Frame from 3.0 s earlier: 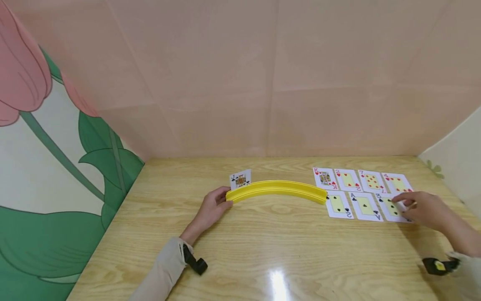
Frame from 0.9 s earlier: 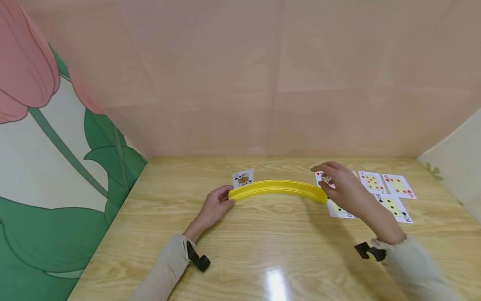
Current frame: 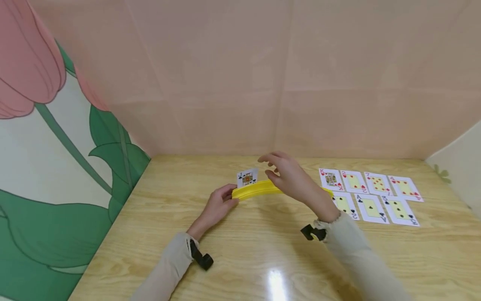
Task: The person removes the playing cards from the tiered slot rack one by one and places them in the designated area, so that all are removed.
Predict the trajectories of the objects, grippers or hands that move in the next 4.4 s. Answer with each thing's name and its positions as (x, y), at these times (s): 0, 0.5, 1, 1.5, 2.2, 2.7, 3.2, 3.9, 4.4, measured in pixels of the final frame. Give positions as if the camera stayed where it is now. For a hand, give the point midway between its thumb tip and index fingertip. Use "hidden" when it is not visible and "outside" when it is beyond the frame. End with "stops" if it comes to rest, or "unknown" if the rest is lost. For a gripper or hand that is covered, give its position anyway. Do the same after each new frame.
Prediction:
jack of spades playing card: (247, 180) (247, 180) (249, 181) (249, 180) (248, 176) (254, 167) (254, 168) (269, 176) (282, 181)
right hand: (271, 168) (261, 171) (262, 178) (263, 178) (263, 174) (270, 158) (268, 168) (284, 180) (298, 186)

